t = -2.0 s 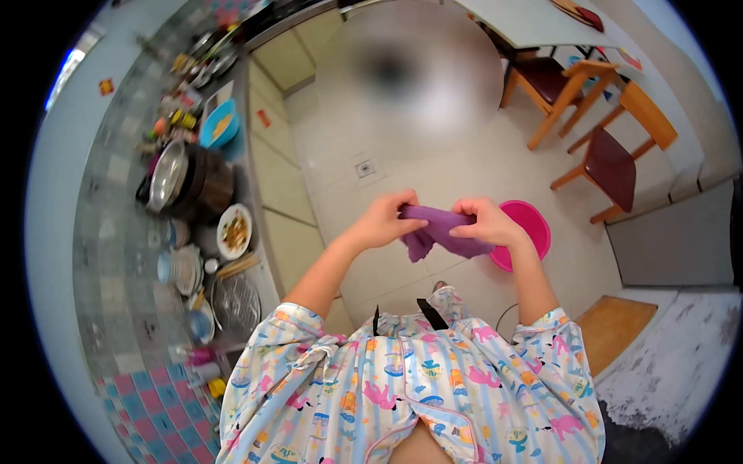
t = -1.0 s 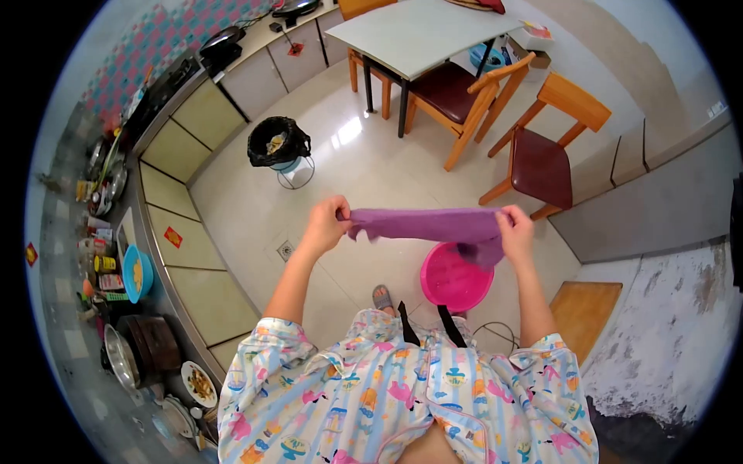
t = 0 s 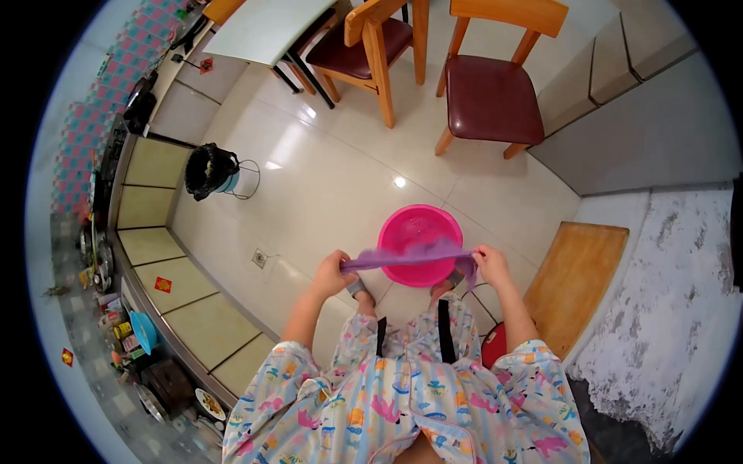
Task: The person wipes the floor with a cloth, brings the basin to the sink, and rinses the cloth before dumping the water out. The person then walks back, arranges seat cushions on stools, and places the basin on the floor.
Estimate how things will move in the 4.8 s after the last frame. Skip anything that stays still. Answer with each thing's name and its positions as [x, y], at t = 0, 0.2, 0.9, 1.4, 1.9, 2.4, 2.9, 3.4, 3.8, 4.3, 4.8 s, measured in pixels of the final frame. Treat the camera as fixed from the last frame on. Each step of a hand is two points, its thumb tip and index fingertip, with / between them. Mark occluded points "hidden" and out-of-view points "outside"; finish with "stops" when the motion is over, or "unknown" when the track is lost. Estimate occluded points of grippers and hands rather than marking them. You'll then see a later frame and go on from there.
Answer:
purple cloth: [411, 256] [407, 262] [408, 218] [402, 217] [346, 199] [365, 215] stops
pink plastic basin: [419, 241] [419, 241] [419, 241] [412, 243] [356, 230] [348, 228] stops
red round stool: [495, 345] [495, 345] [495, 345] [495, 345] [495, 345] [495, 345] [534, 335] [527, 333] [572, 261] [590, 203] [587, 199]
left hand: [352, 273]/[347, 262] [352, 255]/[351, 250] [378, 260]/[375, 252] [389, 271]/[377, 264] [369, 258]/[361, 254] [438, 253]/[437, 249] [516, 323]/[517, 314] [522, 315]/[527, 309] [552, 239]/[553, 233] [570, 185]/[568, 180] [570, 182]/[566, 173]
right hand: [475, 255]/[475, 253] [461, 244]/[461, 243] [446, 244]/[446, 234] [440, 246]/[447, 240] [385, 240]/[387, 234] [490, 296]/[492, 292] [505, 343]/[516, 347] [495, 356]/[498, 358] [546, 289]/[550, 292] [582, 229]/[586, 230] [583, 226]/[587, 236]

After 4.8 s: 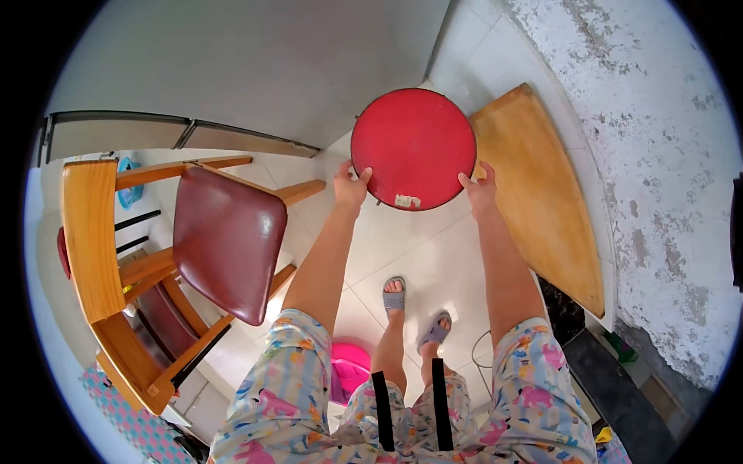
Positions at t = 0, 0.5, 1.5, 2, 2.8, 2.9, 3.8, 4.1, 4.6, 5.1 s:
stool with tied orange cushion: [542, 403] [542, 403] [542, 406] [541, 395] [496, 312] [493, 299] [484, 273] [485, 276] [484, 283] [475, 290]
left hand: [368, 169]/[353, 162] [377, 213]/[347, 215] [529, 406]/[526, 395] [525, 389]/[525, 379] [446, 341]/[444, 312] [445, 324]/[443, 297] [432, 273]/[405, 268] [433, 285]/[404, 287] [435, 373]/[420, 366] [369, 410]/[366, 404]
right hand: [460, 174]/[481, 163] [455, 260]/[469, 255] [534, 421]/[533, 412] [527, 414]/[529, 407] [514, 334]/[513, 319] [514, 322]/[511, 308] [483, 317]/[503, 287] [485, 318]/[506, 289] [482, 318]/[503, 292] [409, 362]/[407, 354]

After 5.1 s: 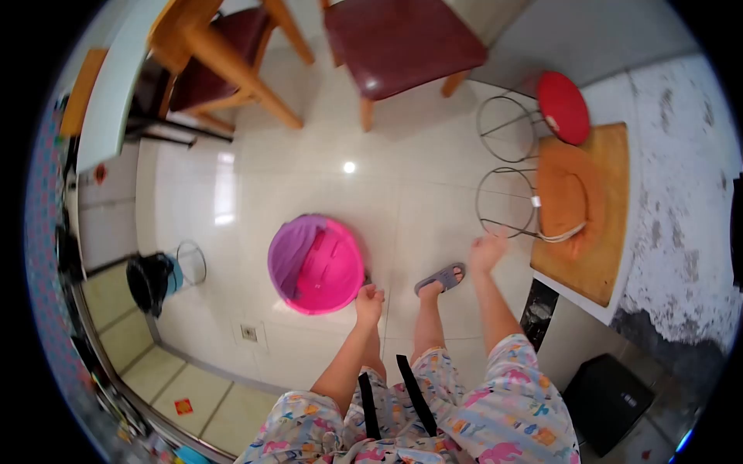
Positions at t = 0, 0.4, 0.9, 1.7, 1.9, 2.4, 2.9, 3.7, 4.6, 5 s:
purple cloth: [291, 249] [291, 249] [289, 242] [307, 239] [311, 211] [450, 56] [622, 69] [620, 79] stops
pink plastic basin: [317, 264] [317, 264] [316, 265] [331, 268] [348, 257] [447, 170] [596, 103] [600, 97] stops
left hand: [380, 290]/[375, 285] [310, 328]/[310, 326] [301, 334]/[303, 331] [304, 335]/[302, 330] [286, 339]/[281, 332] [266, 236]/[274, 216] [588, 62]/[557, 59] [655, 18]/[649, 37] unknown
right hand: [480, 240]/[489, 227] [362, 278]/[373, 262] [332, 274]/[353, 263] [360, 272]/[363, 268] [400, 285]/[400, 279] [545, 275]/[543, 260] [640, 175]/[636, 171] [623, 138]/[621, 139] [669, 54]/[665, 34] [213, 405]/[207, 398]

